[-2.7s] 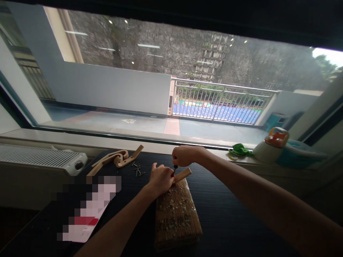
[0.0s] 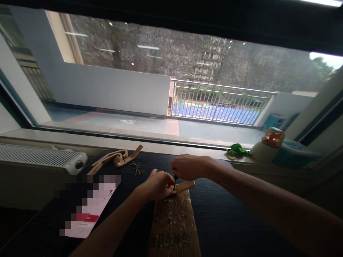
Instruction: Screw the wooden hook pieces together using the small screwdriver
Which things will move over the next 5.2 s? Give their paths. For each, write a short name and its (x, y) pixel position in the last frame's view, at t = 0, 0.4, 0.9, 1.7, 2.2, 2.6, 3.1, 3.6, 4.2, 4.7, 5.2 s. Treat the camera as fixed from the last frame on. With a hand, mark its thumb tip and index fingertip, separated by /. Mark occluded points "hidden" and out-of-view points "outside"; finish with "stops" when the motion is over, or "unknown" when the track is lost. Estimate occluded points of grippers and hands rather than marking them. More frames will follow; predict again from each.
curved wooden hook piece: (179, 188) (180, 189) (172, 189) (173, 189) (171, 188) (172, 188) (180, 188) stops
left hand: (174, 191)/(173, 194) (171, 190)/(170, 194) (164, 175)/(167, 177) (163, 194)/(166, 191) (164, 190)/(165, 193) (170, 193)/(173, 184) (175, 187)/(174, 193) (175, 187)/(174, 193) (178, 186)/(176, 192) stops
right hand: (178, 174)/(180, 178) (179, 175)/(182, 179) (177, 174)/(180, 180) (178, 175)/(182, 182) (185, 175)/(184, 181) (180, 176)/(180, 181) (182, 177)/(182, 182) (178, 180)/(182, 180) (180, 180)/(181, 180) (182, 182)/(182, 185) (182, 180)/(180, 184)

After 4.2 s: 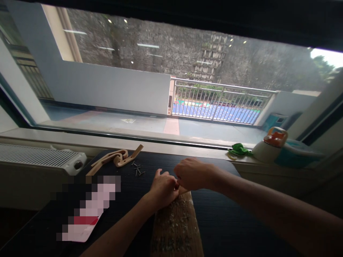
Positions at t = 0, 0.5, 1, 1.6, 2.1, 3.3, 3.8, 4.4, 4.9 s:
small black screwdriver: (178, 183) (178, 185) (176, 185) (179, 183) (179, 184) (177, 181) (178, 182) (182, 177) (180, 181)

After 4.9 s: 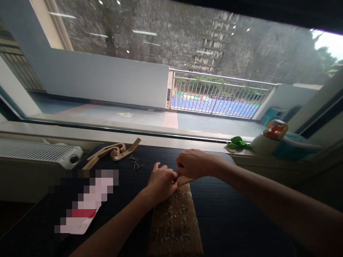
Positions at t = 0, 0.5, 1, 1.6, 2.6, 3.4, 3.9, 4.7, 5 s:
right hand: (181, 170)/(184, 173) (183, 170)/(184, 174) (181, 171)/(184, 175) (178, 173)/(178, 177) (178, 173)/(177, 175) (180, 172)/(179, 173) (180, 173)/(182, 174) (178, 173)/(179, 174) (180, 177)/(178, 179)

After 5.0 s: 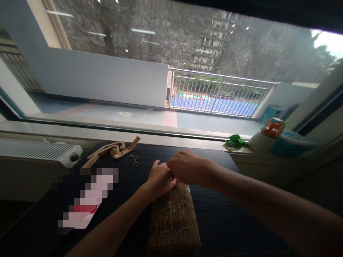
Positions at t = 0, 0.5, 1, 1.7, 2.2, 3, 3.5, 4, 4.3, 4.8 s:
small black screwdriver: (175, 171) (176, 172) (176, 170) (177, 164) (182, 161) (182, 159) (182, 160) (183, 159) (182, 160) (183, 156)
curved wooden hook piece: (176, 181) (172, 182) (172, 181) (174, 177) (178, 175) (184, 173) (184, 173) (184, 174) (183, 173) (183, 167)
plastic-wrapped wooden block: (174, 214) (174, 214) (174, 214) (182, 199) (178, 185) (183, 188) (183, 188) (181, 190) (179, 190) (181, 187)
left hand: (178, 179)/(177, 179) (163, 171)/(164, 165) (163, 186)/(162, 171) (166, 185)/(167, 174) (174, 161)/(175, 162) (177, 178)/(182, 183) (178, 177)/(182, 182) (177, 175)/(180, 179) (178, 177)/(177, 178) (178, 172)/(177, 171)
right hand: (178, 173)/(176, 176) (181, 170)/(178, 171) (177, 167)/(175, 167) (176, 160)/(178, 158) (181, 156)/(177, 154) (179, 156)/(176, 154) (182, 157)/(176, 153) (182, 155)/(178, 152) (181, 156)/(176, 155) (182, 151)/(177, 150)

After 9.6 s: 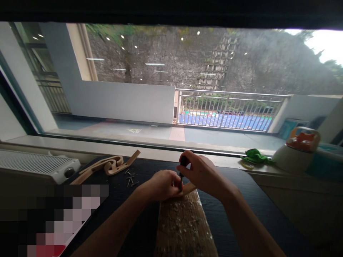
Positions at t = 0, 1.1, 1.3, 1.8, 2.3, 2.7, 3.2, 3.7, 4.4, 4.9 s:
right hand: (180, 166)/(182, 165) (180, 166)/(182, 165) (179, 167)/(179, 165) (180, 166)/(181, 166) (180, 164)/(181, 163) (187, 173)/(187, 174) (187, 173)/(186, 173) (184, 172)/(182, 172) (184, 170)/(184, 172) (186, 174)/(184, 176)

